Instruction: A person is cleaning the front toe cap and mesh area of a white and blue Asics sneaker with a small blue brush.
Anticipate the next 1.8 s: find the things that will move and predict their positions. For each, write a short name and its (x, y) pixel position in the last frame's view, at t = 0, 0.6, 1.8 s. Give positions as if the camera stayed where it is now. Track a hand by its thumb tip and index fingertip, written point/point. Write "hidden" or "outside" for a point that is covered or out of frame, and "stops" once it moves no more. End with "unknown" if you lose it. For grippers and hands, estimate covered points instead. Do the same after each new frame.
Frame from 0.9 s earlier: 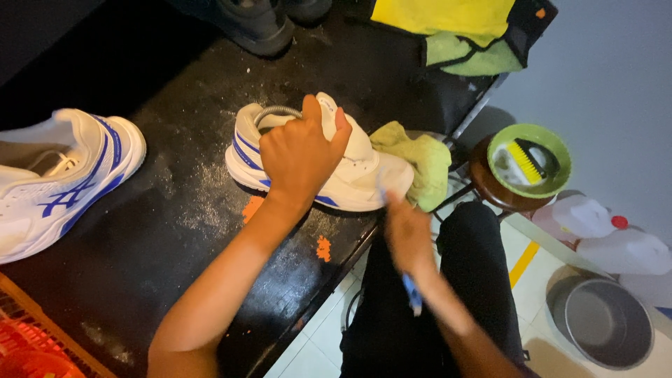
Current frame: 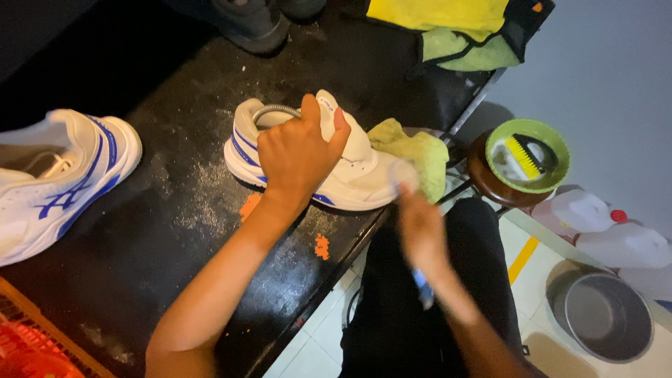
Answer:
small blue brush: (413, 239) (414, 221) (372, 247)
right hand: (403, 195)/(394, 217) (403, 188)/(399, 208) (375, 206)/(362, 222)

